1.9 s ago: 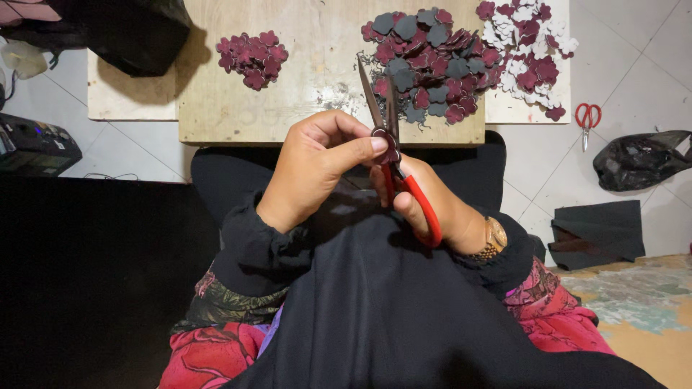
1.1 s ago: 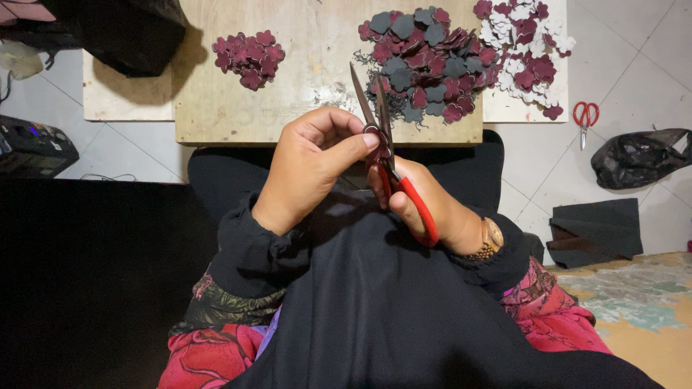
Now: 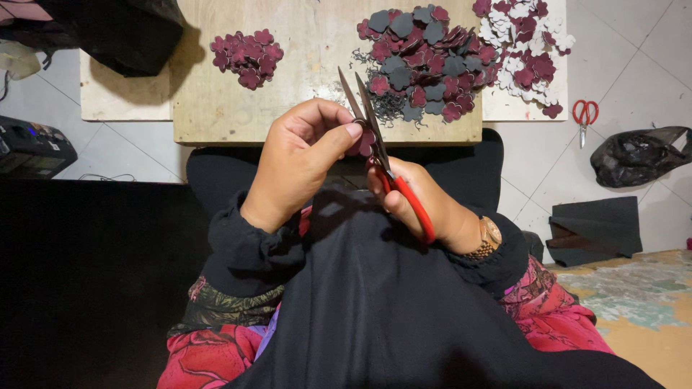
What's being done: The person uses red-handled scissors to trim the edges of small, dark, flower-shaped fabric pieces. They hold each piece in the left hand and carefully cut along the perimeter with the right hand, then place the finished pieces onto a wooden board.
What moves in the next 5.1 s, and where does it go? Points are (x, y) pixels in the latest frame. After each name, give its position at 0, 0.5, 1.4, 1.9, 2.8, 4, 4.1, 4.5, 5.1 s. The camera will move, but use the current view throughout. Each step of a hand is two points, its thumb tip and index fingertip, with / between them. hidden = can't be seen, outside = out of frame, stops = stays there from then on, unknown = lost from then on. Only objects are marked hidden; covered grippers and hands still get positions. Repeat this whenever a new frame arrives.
red-handled scissors: (385, 166) (384, 167) (393, 154) (384, 172) (387, 165) (384, 167) stops
maroon fabric flower: (361, 137) (360, 140) (349, 124) (365, 144) (373, 137) (356, 133) (354, 133) (349, 133) (352, 118)
left hand: (354, 130)/(354, 126) (351, 133)/(351, 131) (347, 131)/(344, 110) (361, 138)/(350, 132) (368, 135)/(354, 135) (351, 130)/(346, 120) (349, 130)/(344, 121) (347, 129)/(343, 120) (350, 124)/(348, 106)
right hand: (390, 201)/(380, 191) (386, 200)/(380, 194) (396, 182)/(374, 180) (385, 210)/(358, 182) (388, 196)/(368, 183) (386, 194)/(376, 192) (385, 195)/(376, 191) (380, 193)/(374, 193) (382, 200)/(362, 180)

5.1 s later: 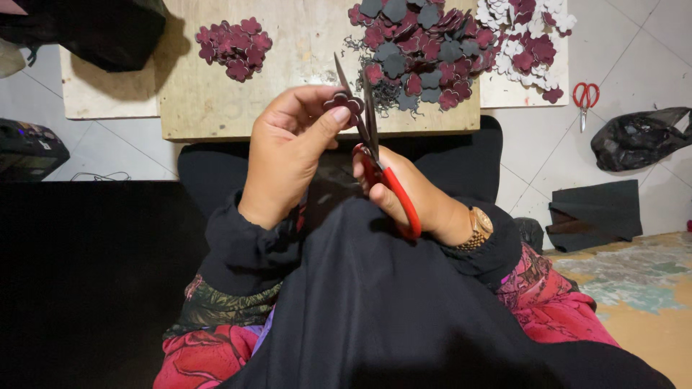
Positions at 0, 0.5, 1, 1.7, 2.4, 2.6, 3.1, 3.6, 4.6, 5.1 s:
maroon fabric flower: (344, 108) (344, 110) (345, 111) (343, 110) (348, 120) (350, 121) (358, 128) (365, 132) (357, 128) (351, 127)
left hand: (341, 115)/(339, 94) (342, 114)/(326, 93) (344, 118)/(324, 95) (340, 117)/(314, 87) (344, 127)/(320, 94) (344, 128)/(320, 97) (354, 133)/(348, 121) (361, 133)/(356, 132) (352, 129)/(350, 124) (344, 124)/(344, 121)
right hand: (376, 193)/(357, 172) (375, 199)/(356, 167) (374, 195)/(355, 165) (375, 189)/(371, 183) (381, 200)/(359, 179) (377, 202)/(363, 181) (394, 197)/(358, 185) (390, 192)/(358, 175) (384, 188)/(371, 180) (380, 189)/(372, 183)

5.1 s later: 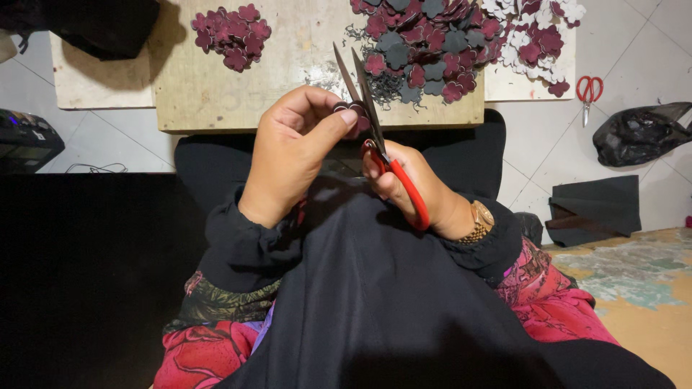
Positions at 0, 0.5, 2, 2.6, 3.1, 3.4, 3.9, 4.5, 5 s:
maroon fabric flower: (353, 119) (342, 112) (330, 93) (339, 107) (340, 109) (347, 114) (343, 111) (341, 109) (355, 119)
left hand: (345, 115)/(345, 112) (336, 108)/(334, 104) (330, 101)/(320, 81) (342, 115)/(324, 82) (345, 117)/(318, 74) (346, 121)/(320, 82) (343, 120)/(319, 84) (334, 111)/(312, 77) (354, 126)/(346, 109)
right hand: (382, 183)/(374, 176) (378, 177)/(373, 178) (374, 180)/(371, 178) (378, 187)/(368, 178) (380, 191)/(360, 176) (380, 191)/(356, 171) (384, 190)/(370, 179) (376, 189)/(370, 178) (388, 190)/(355, 170)

